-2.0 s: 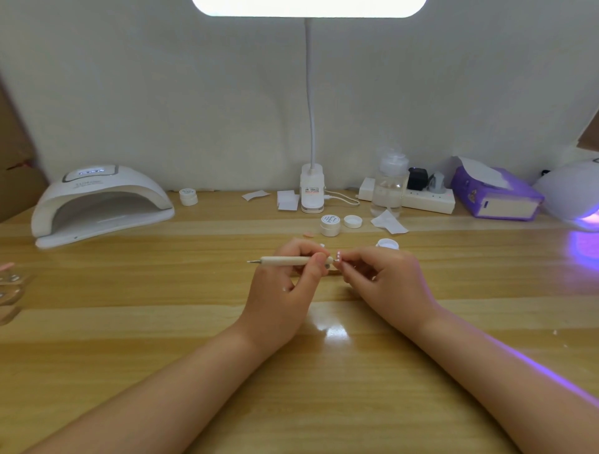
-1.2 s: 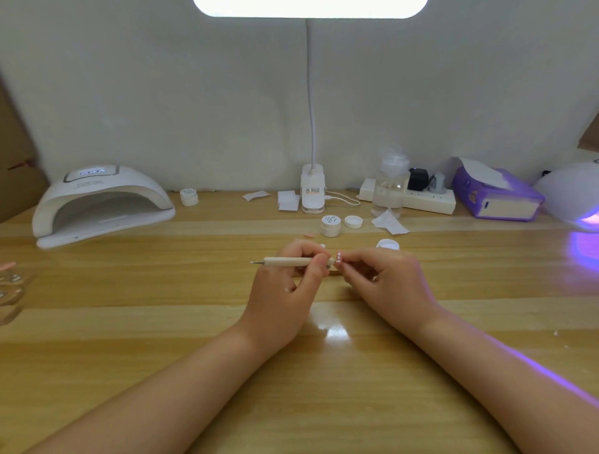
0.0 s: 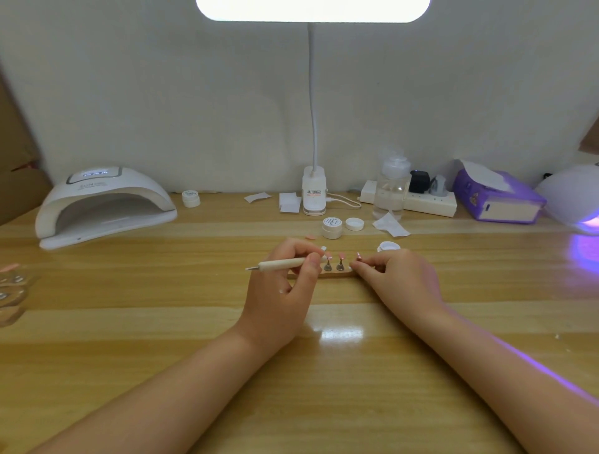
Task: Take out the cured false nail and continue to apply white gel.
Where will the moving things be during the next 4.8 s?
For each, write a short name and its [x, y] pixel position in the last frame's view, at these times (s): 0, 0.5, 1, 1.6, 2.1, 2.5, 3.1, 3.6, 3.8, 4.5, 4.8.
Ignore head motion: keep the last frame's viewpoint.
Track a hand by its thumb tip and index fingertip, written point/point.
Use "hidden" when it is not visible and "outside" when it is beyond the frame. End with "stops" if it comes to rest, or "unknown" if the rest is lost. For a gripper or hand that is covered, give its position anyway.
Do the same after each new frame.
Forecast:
white dotting pen: [287, 263] [285, 261] [285, 261] [278, 250] [293, 254] [295, 255] [286, 250] [278, 246] [279, 249] [272, 251] [271, 251]
open jar of white gel: [388, 247] [388, 247] [388, 252] [341, 266] [336, 270] [335, 271] [336, 270] [337, 267] [337, 266] [389, 248] [386, 254]
left hand: [318, 251]/[325, 254] [315, 251]/[324, 253] [315, 251]/[324, 253] [312, 243]/[315, 253] [326, 251]/[325, 261] [327, 252]/[327, 262] [316, 246]/[320, 253] [306, 239]/[312, 250] [304, 242]/[312, 250] [303, 240]/[317, 239] [301, 240]/[311, 242]
right hand: [352, 257]/[352, 258] [385, 247]/[406, 235] [379, 254]/[395, 253] [338, 280]/[358, 263] [335, 281]/[352, 265] [336, 284]/[351, 268] [335, 285]/[350, 268] [332, 282]/[350, 266] [332, 283]/[349, 265] [381, 249]/[393, 248] [381, 258]/[394, 264]

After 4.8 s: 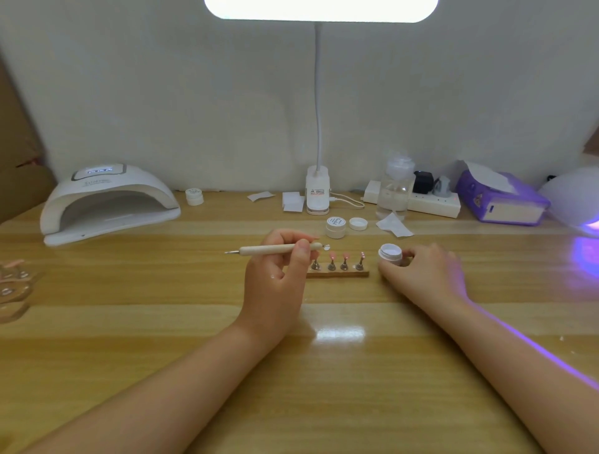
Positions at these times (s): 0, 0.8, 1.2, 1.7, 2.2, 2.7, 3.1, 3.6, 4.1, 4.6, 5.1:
white dotting pen: [277, 249] [279, 249] [281, 249] [282, 249] [281, 249] [282, 249] [281, 250] [287, 254] stops
left hand: [306, 239]/[317, 241] [309, 239]/[320, 238] [309, 241]/[315, 244] [310, 241]/[316, 244] [308, 242]/[315, 245] [311, 243]/[317, 245] [309, 244]/[316, 246] [317, 245]/[326, 248] stops
right hand: [385, 258]/[398, 264] [343, 261]/[342, 261] [345, 258]/[350, 272] [344, 261]/[344, 267] [346, 275]/[345, 278] [347, 274]/[345, 277] [340, 266]/[340, 269] [340, 264]/[334, 261] stops

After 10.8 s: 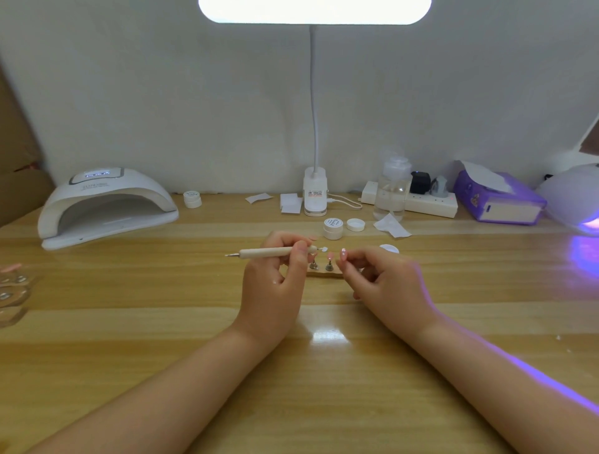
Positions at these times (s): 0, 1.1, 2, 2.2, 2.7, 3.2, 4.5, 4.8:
white dotting pen: [276, 252] [268, 246] [270, 249] [271, 249] [260, 247] [292, 258] [286, 252] [283, 256]
open jar of white gel: [389, 249] [389, 249] [389, 249] [389, 254] [367, 247] [341, 270] stops
left hand: [305, 240]/[314, 247] [292, 240]/[302, 243] [296, 241]/[306, 246] [297, 243]/[306, 248] [288, 237]/[299, 244] [322, 252]/[329, 258] [318, 245]/[323, 251] [314, 249]/[323, 251]
right hand: [340, 262]/[338, 259] [350, 257]/[347, 264] [381, 261]/[404, 238] [379, 261]/[394, 253] [354, 257]/[376, 248] [338, 285]/[355, 270] stops

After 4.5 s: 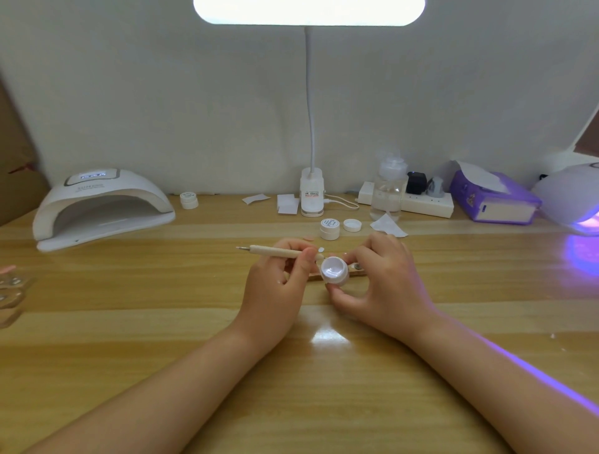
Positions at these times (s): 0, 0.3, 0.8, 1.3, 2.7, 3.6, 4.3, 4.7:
open jar of white gel: [334, 271] [336, 269] [381, 241] [388, 250] stops
right hand: [332, 285]/[350, 270] [330, 283]/[349, 269] [371, 251]/[391, 241] [376, 252]/[400, 233] [350, 263]/[348, 260] [339, 264]/[336, 256] stops

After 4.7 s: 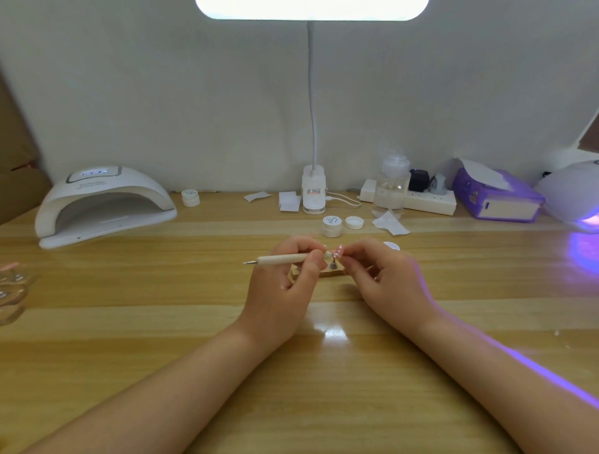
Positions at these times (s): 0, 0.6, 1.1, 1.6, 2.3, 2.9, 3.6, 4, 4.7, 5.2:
white dotting pen: [289, 258] [285, 255] [291, 258] [292, 259] [292, 260] [288, 257] [291, 258] [286, 255] [287, 256] [275, 250]
open jar of white gel: [392, 246] [392, 246] [392, 246] [392, 246] [392, 246] [392, 246] [392, 246] [392, 246] [389, 252] [351, 257]
pink false nail on metal peg: [339, 253] [343, 249] [340, 252] [340, 252] [338, 253] [350, 247] [346, 259] [345, 260] [345, 260] hidden
left hand: [321, 249]/[328, 249] [316, 243]/[322, 241] [322, 248]/[331, 246] [322, 249]/[331, 247] [327, 249]/[332, 245] [318, 246]/[324, 240] [320, 249]/[326, 246] [314, 246]/[323, 244] [317, 245]/[326, 245] [308, 241]/[312, 248]
right hand: [342, 260]/[337, 253] [345, 257]/[340, 250] [344, 257]/[339, 252] [345, 258]/[339, 252] [345, 259]/[338, 252] [347, 255]/[344, 249] [346, 262]/[342, 264] [369, 243]/[377, 257] [378, 258]/[396, 252] [343, 270]/[365, 254]

